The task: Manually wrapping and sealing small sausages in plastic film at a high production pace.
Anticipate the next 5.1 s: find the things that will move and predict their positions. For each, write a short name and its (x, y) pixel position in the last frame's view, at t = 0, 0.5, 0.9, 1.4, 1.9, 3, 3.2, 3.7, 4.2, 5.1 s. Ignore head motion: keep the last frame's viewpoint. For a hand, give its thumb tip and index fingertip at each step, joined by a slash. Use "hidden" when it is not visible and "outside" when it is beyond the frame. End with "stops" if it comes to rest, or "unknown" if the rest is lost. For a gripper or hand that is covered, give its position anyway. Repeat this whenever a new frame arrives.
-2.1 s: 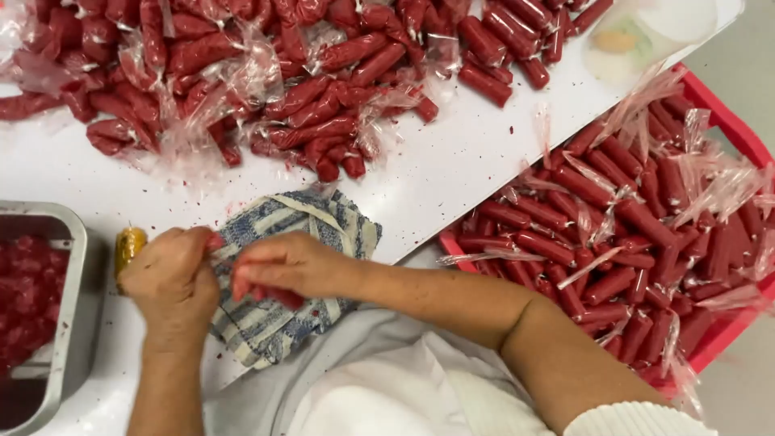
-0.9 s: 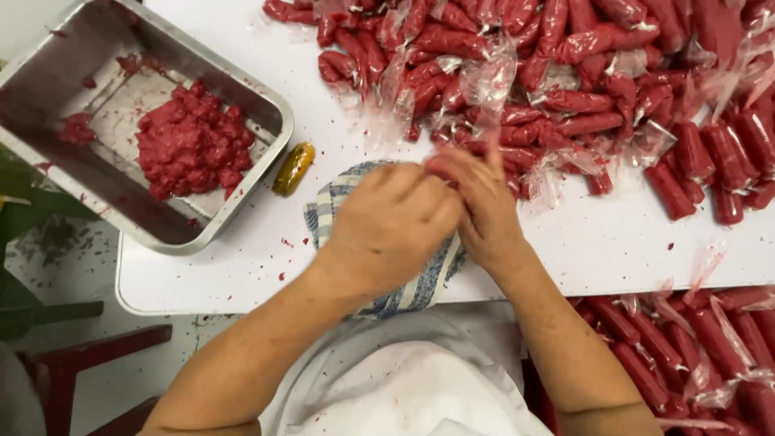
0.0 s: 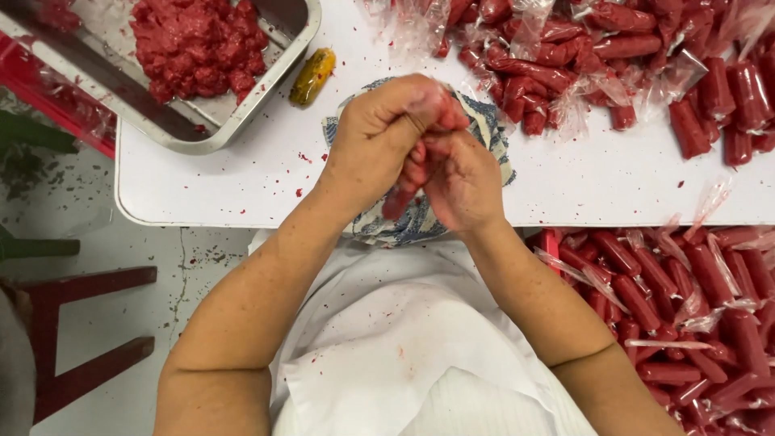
red sausage in plastic film: (407, 184) (422, 174) (402, 182) (391, 194) (406, 273) (396, 178) (399, 192) (397, 187) (419, 168) hidden
left hand: (442, 98)/(460, 119) (472, 115)/(456, 144) (393, 182)/(422, 176) (366, 245)/(378, 261) (399, 257)/(381, 259) (422, 201)/(412, 160) (420, 224)/(402, 182) (406, 197)/(385, 186) (409, 183)/(394, 141) (420, 179)/(429, 143)
right hand: (427, 145)/(425, 160) (432, 180)/(429, 183) (418, 164)/(385, 158) (372, 241)/(369, 234) (440, 277)/(430, 269) (413, 187)/(409, 190) (408, 195)/(402, 193) (407, 197)/(390, 185) (394, 182)/(424, 140) unknown

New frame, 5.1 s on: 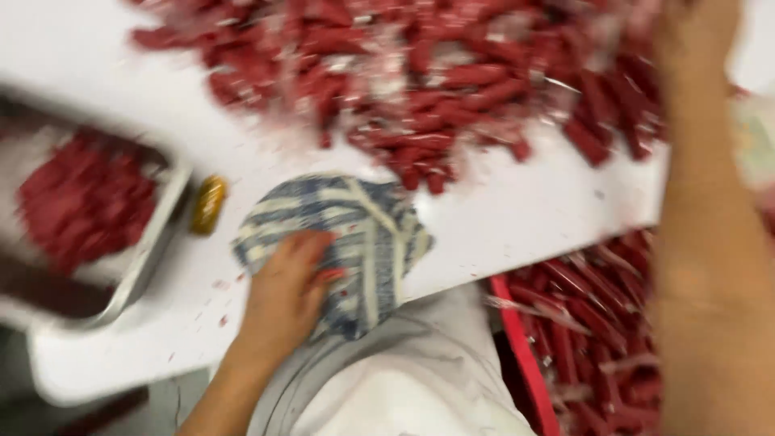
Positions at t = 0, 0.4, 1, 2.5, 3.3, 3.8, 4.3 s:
red sausage in plastic film: hidden (221, 75) (308, 278) (249, 364) (181, 404) outside (161, 348)
left hand: (333, 275)/(332, 237) (228, 126)/(255, 94) (274, 181)/(262, 194) (266, 365)/(271, 367) (221, 408)/(211, 395) outside (160, 393)/(141, 310)

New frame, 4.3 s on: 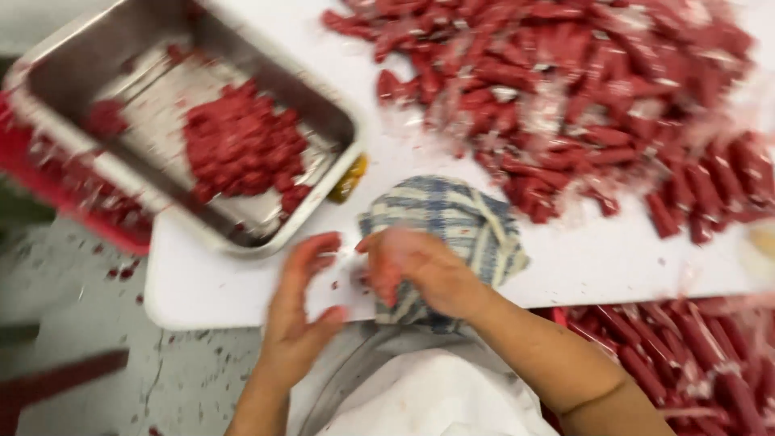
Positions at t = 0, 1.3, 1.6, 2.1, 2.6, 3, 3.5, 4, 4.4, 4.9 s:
yellow pricking tool: (349, 178) (349, 178) (349, 178) (349, 178) (349, 178) (366, 183) (435, 293) (427, 282) (338, 188) (338, 188)
red sausage in plastic film: (385, 276) (442, 282) (467, 330) (439, 255) (434, 290) (480, 255) (478, 257) (479, 257) (488, 250) (485, 265)
left hand: (358, 318)/(337, 244) (410, 329)/(417, 345) (450, 358)/(445, 372) (466, 286)/(462, 310) (438, 270)/(440, 287) (364, 205)/(370, 180) (435, 307)/(449, 288) (435, 294)/(446, 277) (491, 292)/(493, 238) (497, 306)/(487, 261)
right hand: (387, 265)/(385, 291) (418, 326)/(420, 323) (481, 361)/(470, 366) (474, 270)/(469, 270) (460, 283)/(460, 287) (504, 246)/(504, 241) (496, 243)/(498, 243) (498, 244)/(500, 242) (490, 262)/(485, 267) (488, 263)/(476, 278)

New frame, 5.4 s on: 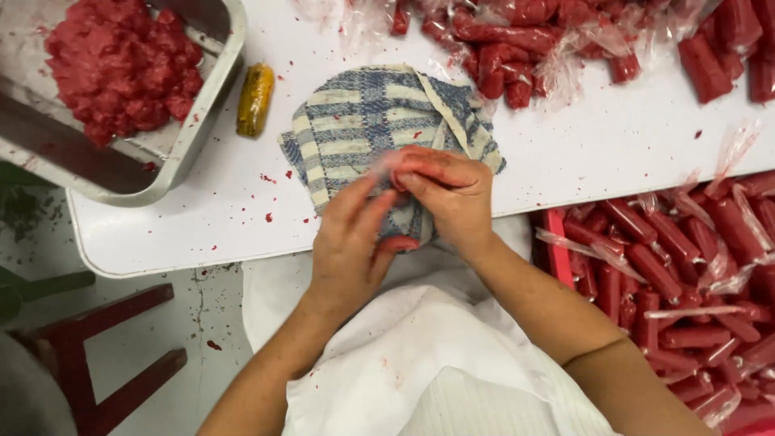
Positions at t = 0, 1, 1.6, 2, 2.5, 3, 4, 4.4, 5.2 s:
red sausage in plastic film: hidden hidden hidden (386, 178) (320, 198) (334, 193) (349, 223) (334, 339) (343, 213)
left hand: (411, 231)/(380, 184) (414, 150)/(421, 114) outside (314, 37)/outside (292, 124)/(326, 137) (309, 123)/(315, 152) (349, 288)/(350, 300) (329, 281)/(345, 283) (331, 214)/(342, 215)

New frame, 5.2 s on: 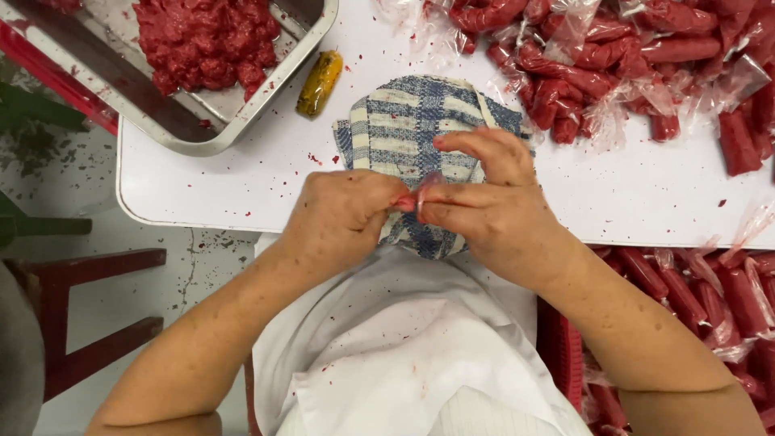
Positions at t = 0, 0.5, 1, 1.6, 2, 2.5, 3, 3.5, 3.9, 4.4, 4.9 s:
red sausage in plastic film: (402, 202) (425, 209) (458, 184) (444, 230) hidden hidden hidden hidden hidden hidden hidden
red sausage in plastic film: hidden hidden hidden hidden hidden hidden hidden (447, 12) (490, 146) (407, 173) (407, 175)
left hand: (389, 201)/(402, 203) (443, 240)/(421, 198) (438, 217)/(419, 170) (398, 132)/(408, 142) (449, 97)/(457, 52) outside outside outside/(435, 21) outside (435, 128)/(415, 39) (449, 58)/(437, 89)
right hand: (423, 206)/(423, 209) (438, 210)/(423, 210) (427, 182)/(450, 148) (450, 195)/(428, 204) outside (627, 153)/(628, 121) (439, 191)/(431, 166) (478, 151)/(488, 105) (546, 15)/(513, 30) (465, 93)/(423, 114) (425, 169)/(411, 176)

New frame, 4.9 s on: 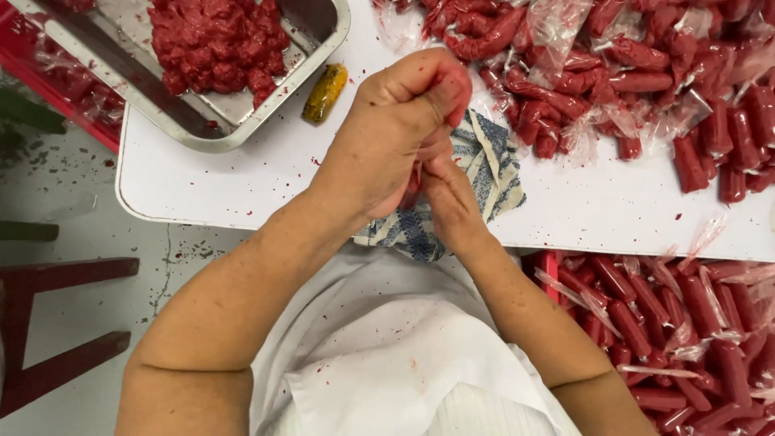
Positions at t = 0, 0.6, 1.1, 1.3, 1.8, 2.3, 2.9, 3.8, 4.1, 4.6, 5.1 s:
red sausage in plastic film: (414, 182) (428, 187) (401, 211) (411, 199) (400, 230) (390, 254) (406, 149) (443, 179) (461, 170) (562, 159) hidden
left hand: (463, 81)/(453, 105) (433, 181)/(435, 203) (375, 249)/(372, 209) (398, 230)/(405, 216) (251, 234)/(307, 202) (340, 314)/(345, 306) (417, 196)/(422, 215) (453, 218)/(438, 188) (453, 178)/(460, 163) (441, 119)/(461, 118) (304, 99)/(295, 62)
right hand: (425, 180)/(413, 185) (432, 187)/(410, 198) (395, 219)/(389, 206) (405, 223)/(366, 192) (381, 234)/(378, 230) (424, 305)/(412, 303) (434, 189)/(425, 193) (447, 189)/(447, 170) (437, 183)/(470, 159) (578, 141)/(560, 142) (483, 119)/(505, 118)

